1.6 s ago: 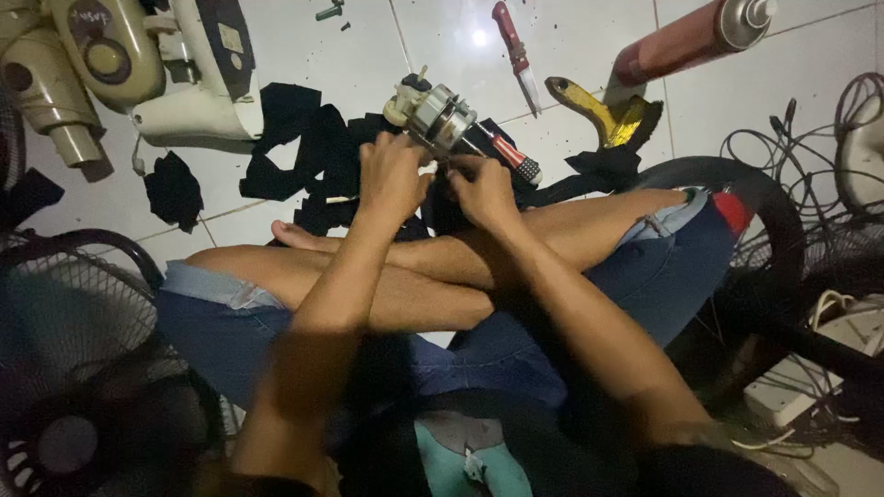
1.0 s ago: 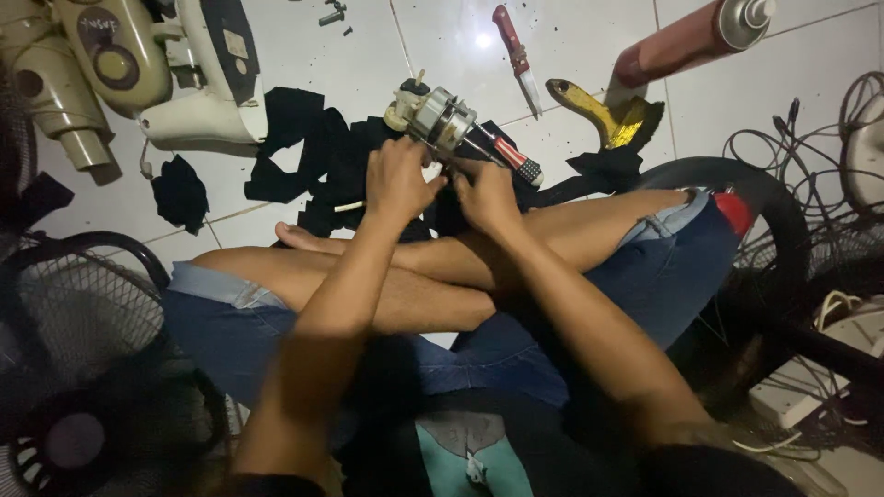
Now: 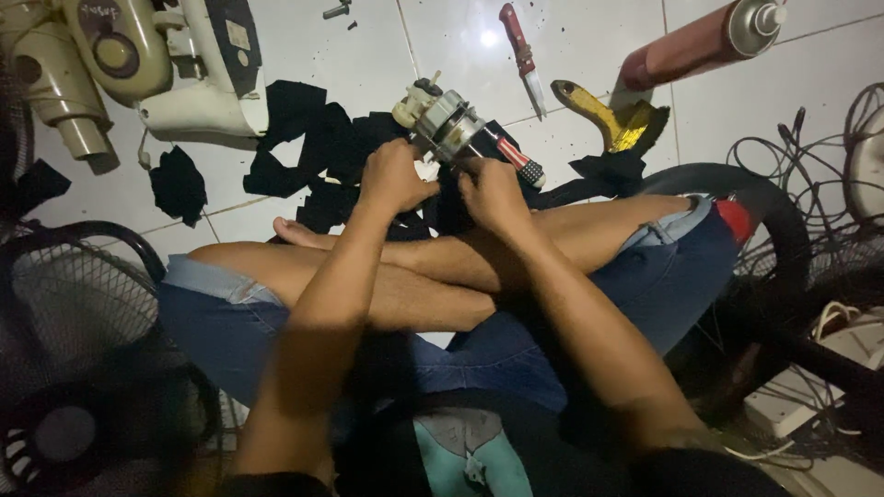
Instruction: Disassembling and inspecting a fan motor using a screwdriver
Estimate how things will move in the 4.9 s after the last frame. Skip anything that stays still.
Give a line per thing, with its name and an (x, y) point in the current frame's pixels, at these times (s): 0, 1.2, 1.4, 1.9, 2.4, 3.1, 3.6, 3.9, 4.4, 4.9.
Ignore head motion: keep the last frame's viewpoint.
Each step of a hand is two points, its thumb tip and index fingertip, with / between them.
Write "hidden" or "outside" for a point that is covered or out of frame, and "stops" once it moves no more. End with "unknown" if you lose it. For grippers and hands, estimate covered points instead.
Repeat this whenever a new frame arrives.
grey metal fan motor: (445, 121) (445, 121) (445, 121) (445, 121) (445, 121) (445, 121) (442, 119) (443, 117) (444, 98) (457, 99)
left hand: (438, 181)/(419, 165) (439, 171)/(444, 160) (440, 170)/(446, 162) (438, 171)/(442, 165) (438, 167)/(436, 160) (438, 186)/(418, 158) (442, 180)/(421, 171) (441, 183)/(422, 173) (431, 165)/(414, 152) (438, 164)/(420, 157)
right hand: (463, 173)/(459, 169) (449, 175)/(445, 165) (446, 184)/(450, 170) (444, 190)/(448, 180) (460, 206)/(466, 196) (453, 167)/(454, 163) (447, 176)/(450, 174) (451, 166)/(446, 159) (441, 193)/(459, 190) (465, 191)/(461, 183)

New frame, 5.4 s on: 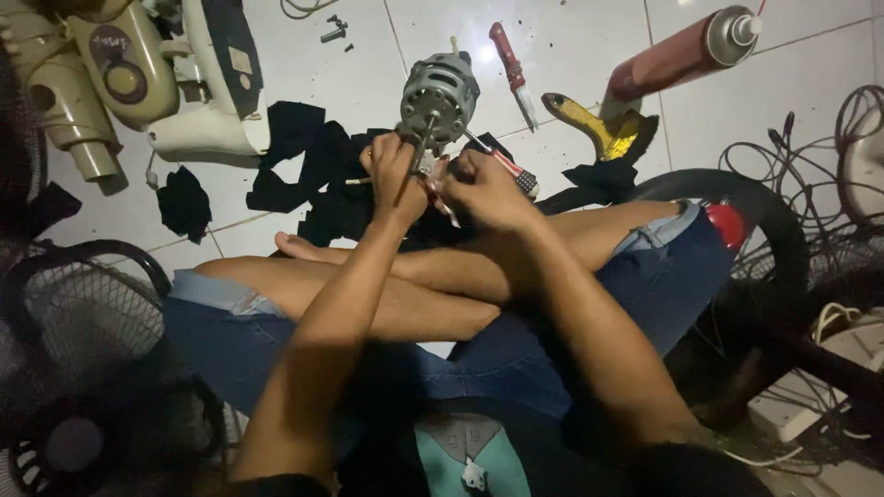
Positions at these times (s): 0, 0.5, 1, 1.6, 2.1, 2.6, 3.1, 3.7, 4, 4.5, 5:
grey metal fan motor: (439, 98) (435, 104) (437, 114) (441, 113) (436, 106) (434, 101) (433, 107) (411, 131) (420, 118) (429, 110) (434, 116)
white plastic fan neck bracket: (425, 166) (424, 172) hidden hidden (429, 176) (427, 169) (416, 174) (413, 192) (413, 178) (430, 173) (435, 178)
small metal linkage arm: (443, 204) (445, 202) (441, 208) (444, 204) hidden hidden hidden hidden (440, 173) (461, 196) (458, 198)
left hand: (426, 162)/(419, 158) (426, 176)/(421, 154) (430, 195)/(420, 171) (433, 172)/(426, 164) (435, 195)/(417, 159) (426, 197)/(419, 151) (426, 202)/(413, 158) (437, 224)/(415, 201) (418, 198)/(402, 184) (425, 182)/(420, 182) (431, 190)/(427, 180)
right hand: (444, 186)/(464, 183) (432, 175)/(449, 180) (443, 176)/(454, 182) (445, 168)/(453, 166) (440, 175)/(435, 162) (438, 178)/(440, 159) (429, 185)/(442, 170) (427, 207)/(439, 189) (442, 190)/(461, 177) (449, 171)/(468, 173) (446, 171)/(463, 175)

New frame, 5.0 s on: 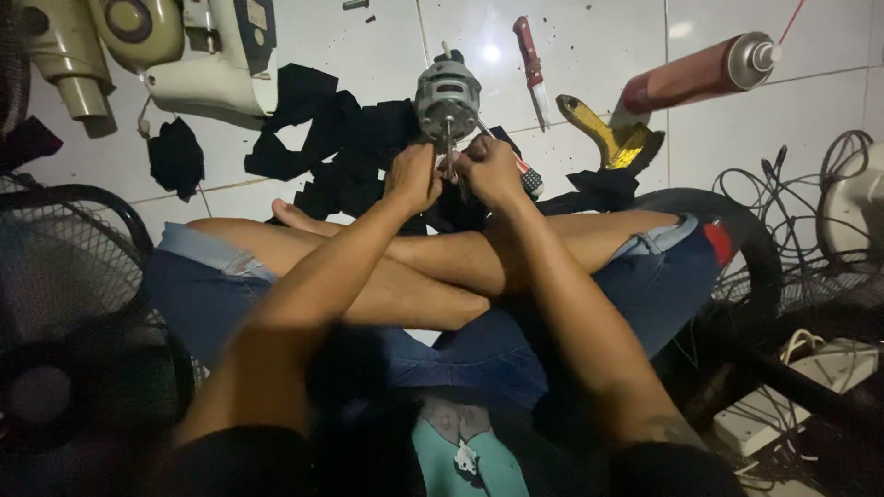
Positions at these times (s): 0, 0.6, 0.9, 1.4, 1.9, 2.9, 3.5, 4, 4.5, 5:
right hand: (454, 156)/(470, 163) (451, 155)/(466, 165) (450, 153)/(464, 162) (442, 153)/(459, 163) (449, 155)/(461, 165) (448, 157)/(456, 161) (476, 145)/(472, 151) (471, 155)/(462, 147) (470, 152)/(464, 143) (460, 143)/(463, 144)

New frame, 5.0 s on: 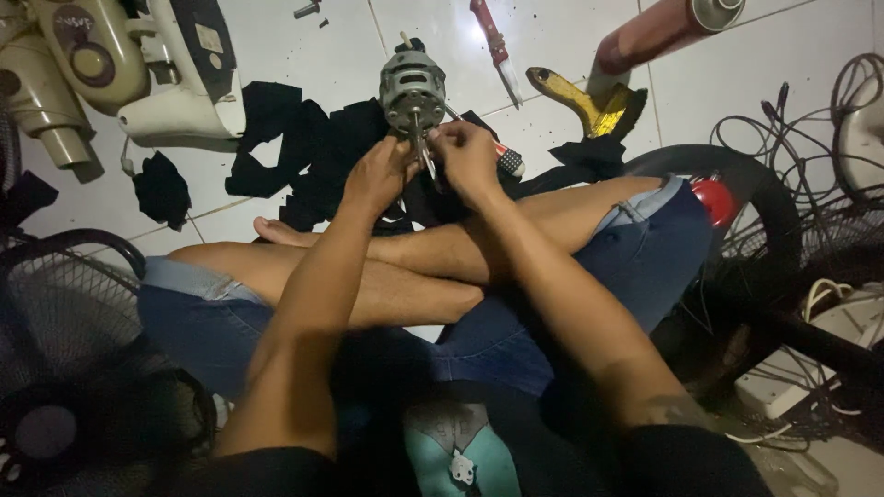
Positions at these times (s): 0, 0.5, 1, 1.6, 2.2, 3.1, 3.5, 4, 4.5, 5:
grey metal fan motor: (412, 90) (411, 90) (412, 89) (411, 86) (407, 80) (408, 80) (407, 81) (394, 74) stops
left hand: (420, 166)/(410, 149) (411, 164)/(402, 155) (418, 168)/(410, 149) (407, 164)/(396, 144) (412, 157)/(402, 154) (413, 151)/(406, 143) (415, 153)/(411, 153) (407, 144)/(413, 128) stops
right hand: (429, 132)/(433, 132) (433, 133)/(435, 135) (418, 144)/(425, 144) (422, 146)/(419, 136) (415, 138)/(415, 128) (413, 127)/(417, 123) (410, 130)/(417, 129) (406, 132)/(412, 127) (414, 134)/(419, 136) (419, 128)/(426, 133)

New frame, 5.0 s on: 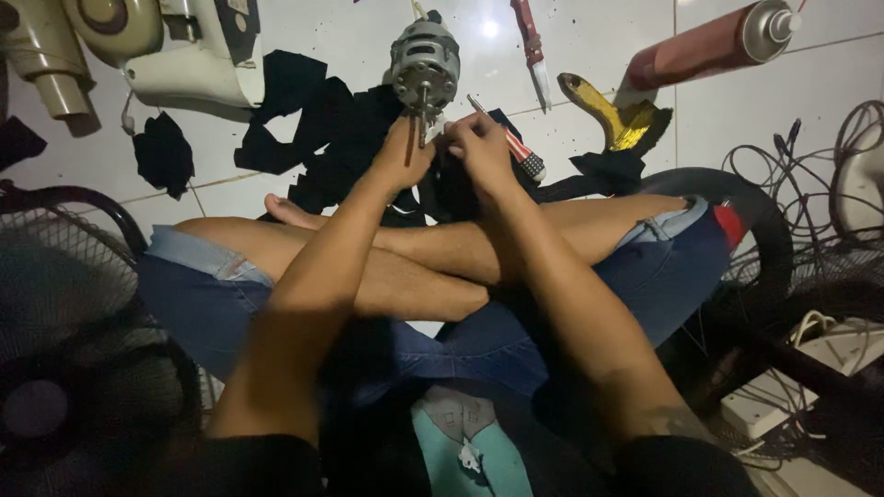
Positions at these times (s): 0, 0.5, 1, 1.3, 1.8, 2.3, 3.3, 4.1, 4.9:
grey metal fan motor: (425, 65) (427, 64) (437, 63) (437, 64) (430, 61) (447, 59) (428, 67) (429, 71) (455, 76)
left hand: (427, 136)/(437, 123) (433, 133)/(444, 115) (435, 140)/(430, 120) (435, 139)/(424, 123) (421, 140)/(422, 115) (451, 146)/(437, 87) (450, 147)/(433, 104) (431, 141)/(420, 117) (411, 149)/(415, 134)
right hand: (446, 124)/(452, 130) (438, 119)/(443, 110) (446, 115)/(454, 107) (448, 114)/(453, 108) (441, 120)/(442, 108) (499, 79)/(503, 79) (469, 95)/(471, 95) (438, 158)/(436, 146) (450, 105)/(467, 32)

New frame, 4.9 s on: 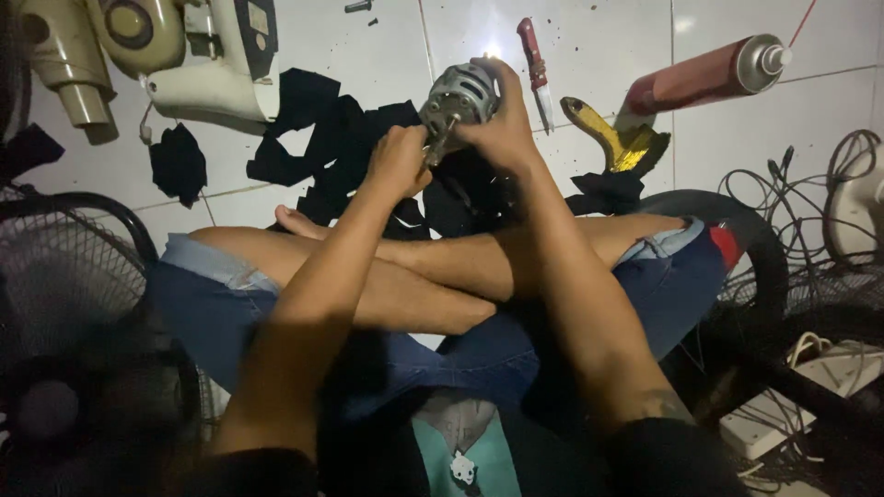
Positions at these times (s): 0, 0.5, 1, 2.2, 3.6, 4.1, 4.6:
grey metal fan motor: (463, 101) (459, 91) (489, 70) (519, 17) (395, 46) (390, 55) (379, 53)
white plastic fan neck bracket: (425, 156) (423, 165) (430, 152) (420, 156) (288, 51) (290, 49) (303, 49)
left hand: (419, 168)/(422, 154) (406, 184)/(407, 171) (458, 183)/(453, 130) (428, 157)/(444, 151) (311, 60)/(298, 38) (316, 59)/(302, 35) (322, 64)/(312, 34)
right hand: (458, 128)/(476, 61) (464, 139)/(470, 52) (493, 118)/(502, 41) (515, 106)/(527, 6) (401, 91)/(424, 18) (380, 75)/(425, 24) (361, 82)/(414, 9)

